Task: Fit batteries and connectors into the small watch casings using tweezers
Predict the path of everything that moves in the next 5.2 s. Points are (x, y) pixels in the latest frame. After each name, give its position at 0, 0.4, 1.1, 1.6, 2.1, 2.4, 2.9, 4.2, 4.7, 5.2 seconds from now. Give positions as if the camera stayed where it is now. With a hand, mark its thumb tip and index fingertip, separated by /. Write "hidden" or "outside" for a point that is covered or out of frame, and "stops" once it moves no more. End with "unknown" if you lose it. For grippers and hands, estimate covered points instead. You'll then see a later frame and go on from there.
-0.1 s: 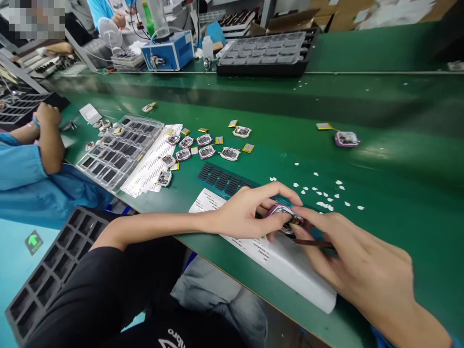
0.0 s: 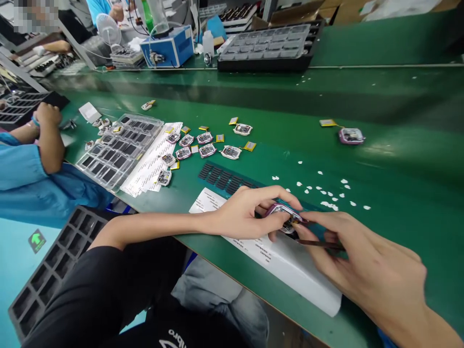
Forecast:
purple watch casing with attached battery: (286, 218) (282, 215) (279, 212) (277, 211) (278, 214) (278, 212) (280, 222) (283, 226) (284, 212) (280, 215)
metal tweezers: (325, 246) (319, 258) (332, 259) (325, 265) (321, 269) (320, 269) (311, 262) (333, 234) (374, 233) (315, 235)
left hand: (290, 218)/(297, 213) (288, 217)/(294, 216) (287, 208)/(286, 206) (286, 218)/(286, 205) (285, 220)/(287, 207) (286, 221)/(287, 206) (284, 230)/(285, 215) (296, 237)/(303, 225) (293, 205)/(294, 205) (283, 207)/(288, 213)
right hand: (304, 222)/(297, 212) (318, 230)/(291, 215) (299, 224)/(295, 220) (303, 232)/(304, 210) (318, 249)/(301, 220) (311, 244)/(299, 222) (309, 250)/(301, 218) (295, 222)/(293, 228) (368, 198)/(325, 226) (291, 231)/(293, 257)

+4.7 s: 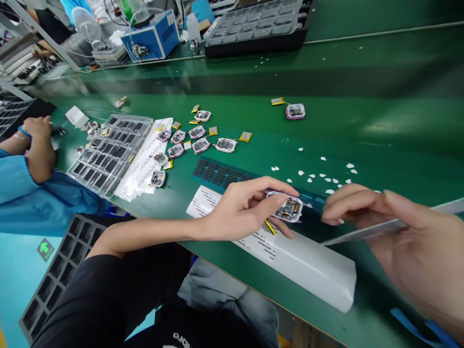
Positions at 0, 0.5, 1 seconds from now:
metal tweezers: (392, 225) (322, 229) (311, 225)
left hand: (294, 199)/(296, 198) (284, 201)/(290, 207) (282, 203)/(290, 208)
right hand: (382, 186)/(332, 219) (295, 227)/(299, 254) (287, 221)/(295, 256)

